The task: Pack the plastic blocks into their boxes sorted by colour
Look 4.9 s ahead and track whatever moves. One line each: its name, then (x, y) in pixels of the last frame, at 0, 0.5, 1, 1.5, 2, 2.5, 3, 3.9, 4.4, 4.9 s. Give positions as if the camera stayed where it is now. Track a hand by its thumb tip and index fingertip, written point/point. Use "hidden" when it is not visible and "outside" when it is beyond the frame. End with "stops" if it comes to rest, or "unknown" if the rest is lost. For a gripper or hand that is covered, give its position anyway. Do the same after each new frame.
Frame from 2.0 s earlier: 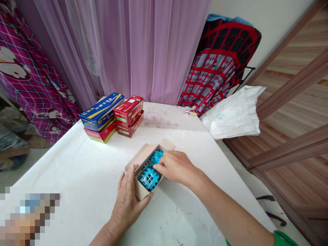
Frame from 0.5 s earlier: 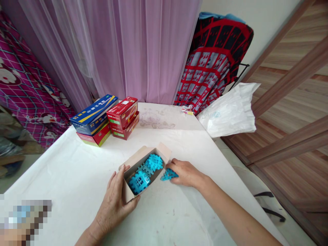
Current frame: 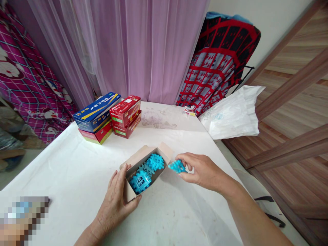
blue triangular plastic block: (177, 166) (165, 166) (153, 166) (157, 162) hidden hidden hidden hidden hidden hidden
right hand: (182, 175)/(175, 166) (158, 161)/(155, 156) (155, 170)/(156, 165) (161, 163)/(155, 158) (161, 163)/(157, 162) (157, 163)/(153, 164) (147, 171)/(148, 169) (154, 177)/(148, 176) (158, 170)/(152, 168) (152, 172)/(151, 171)

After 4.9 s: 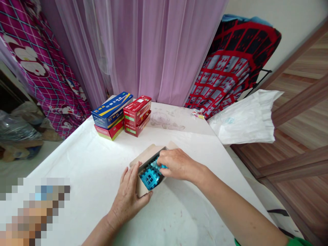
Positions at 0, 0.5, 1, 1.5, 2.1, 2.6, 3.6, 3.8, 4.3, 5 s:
right hand: (161, 170)/(160, 169) (153, 178)/(153, 175) (158, 169)/(157, 168) (166, 169)/(165, 169) (170, 154)/(169, 157) (172, 164)/(172, 167) (163, 173)/(165, 174) (160, 178)/(164, 177) (166, 167)/(168, 166) (162, 163)/(163, 165)

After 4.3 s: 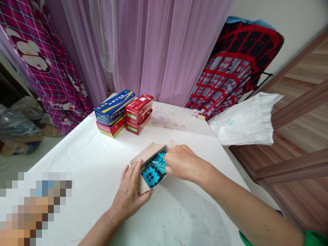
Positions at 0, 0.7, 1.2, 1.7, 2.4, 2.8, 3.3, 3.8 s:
right hand: (168, 165)/(169, 164) (163, 161)/(164, 163) (156, 176)/(159, 170) (158, 170)/(158, 169) (161, 171)/(161, 172) (177, 155)/(175, 158) (163, 160)/(164, 160) (167, 159)/(167, 159)

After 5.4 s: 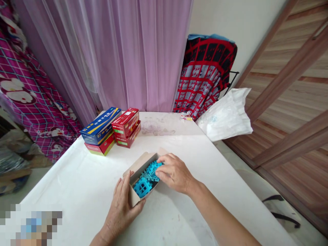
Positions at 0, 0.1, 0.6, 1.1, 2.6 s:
open red cardboard box: (147, 180) (147, 179) (147, 172) (146, 174) (149, 171)
left hand: (139, 195)/(129, 173) (139, 195)/(129, 173) (136, 189)/(126, 166) (113, 193)/(109, 184) (131, 181)/(134, 179)
right hand: (157, 173)/(157, 176) (157, 170)/(157, 173) (171, 154)/(166, 154) (173, 149)/(168, 148) (166, 157)/(160, 161)

